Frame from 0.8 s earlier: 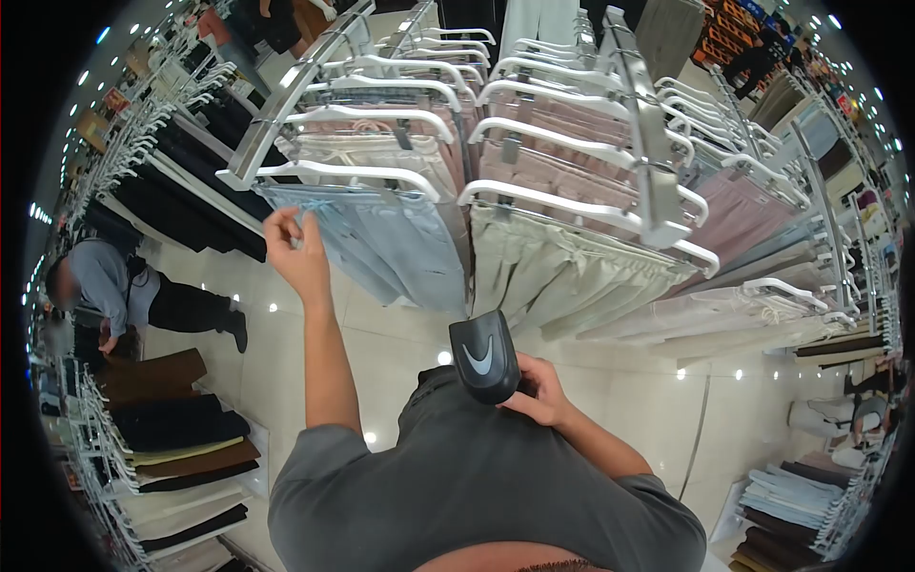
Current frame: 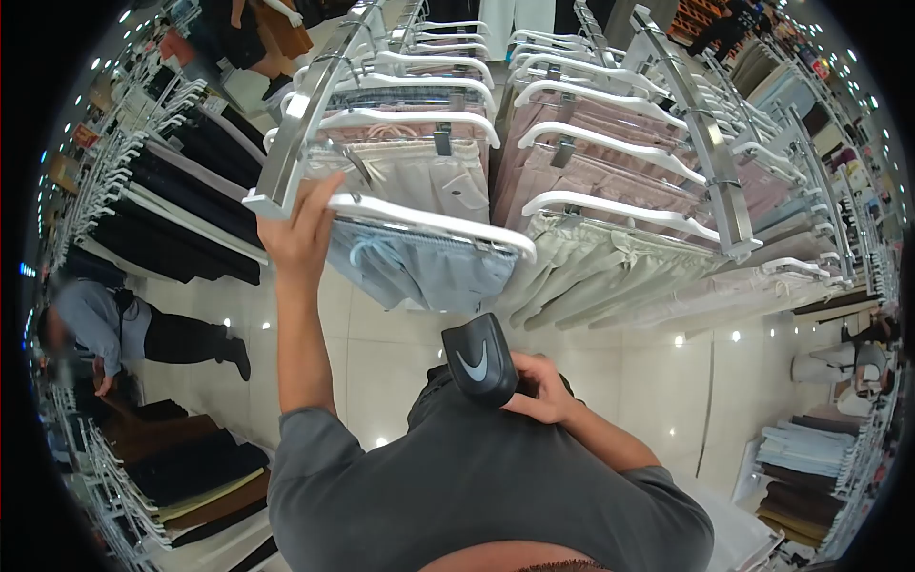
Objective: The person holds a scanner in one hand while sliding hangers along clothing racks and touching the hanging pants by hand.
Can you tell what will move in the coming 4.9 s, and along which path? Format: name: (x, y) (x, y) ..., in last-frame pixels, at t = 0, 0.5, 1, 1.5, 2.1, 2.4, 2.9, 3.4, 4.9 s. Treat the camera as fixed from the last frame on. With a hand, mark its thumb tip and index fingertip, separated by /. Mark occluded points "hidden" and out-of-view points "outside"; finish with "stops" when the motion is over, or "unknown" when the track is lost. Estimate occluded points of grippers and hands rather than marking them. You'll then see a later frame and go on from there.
black handheld barcode scanner: (480, 359) (530, 396) (576, 381) (598, 378) (574, 386) (518, 385) (411, 374) (381, 364) (613, 403)
light blue pants on a white hanger: (422, 257) (585, 310) (632, 309) (603, 283) stops
pale green pants on a white hanger: (608, 265) (608, 265) (608, 265) (623, 236) (625, 237) (550, 235) (417, 245) (364, 242) (466, 257)
left hand: (320, 204)/(337, 178) (556, 260)/(591, 238) (641, 270)/(652, 249) (609, 226)/(607, 218) (607, 229)/(608, 220) (499, 235)/(504, 228) (307, 209)/(316, 193) (276, 218)/(282, 205) (588, 361)/(588, 354)
right hand: (500, 401)/(486, 362) (556, 431)/(537, 386) (602, 416)/(583, 376) (622, 411)/(604, 372) (603, 415)/(581, 382) (550, 417)/(527, 378) (446, 409)/(421, 371) (408, 399)/(390, 362) (637, 430)/(619, 404)

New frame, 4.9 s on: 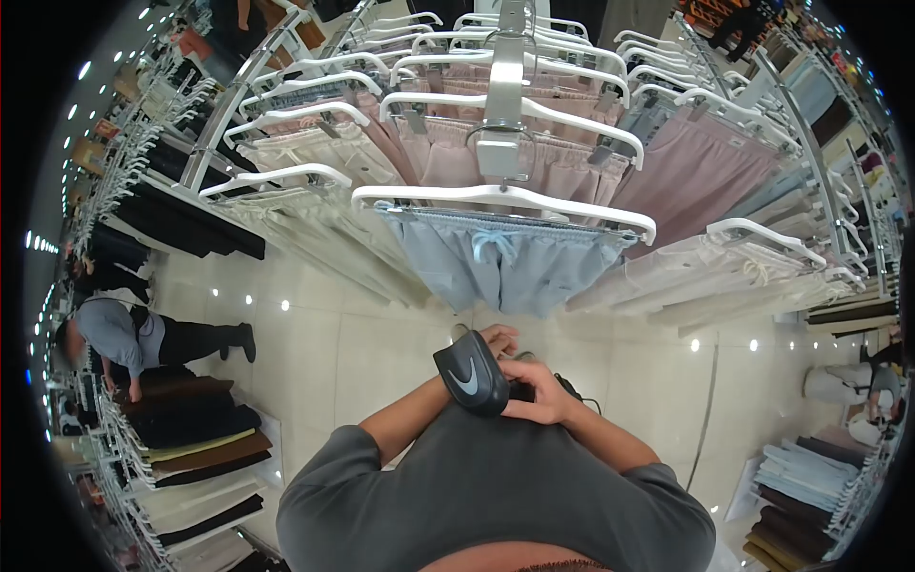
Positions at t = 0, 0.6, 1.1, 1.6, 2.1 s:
black handheld barcode scanner: (472, 373) (539, 345) (555, 315) (557, 313) (596, 340)
left hand: (507, 337)/(512, 331) (528, 315)/(529, 307) (507, 239)/(513, 221) (503, 216)/(519, 205) (503, 212)/(530, 197)
right hand: (500, 410)/(482, 376) (546, 389)/(533, 360) (557, 363)/(549, 329) (561, 361)/(552, 321) (607, 381)/(596, 348)

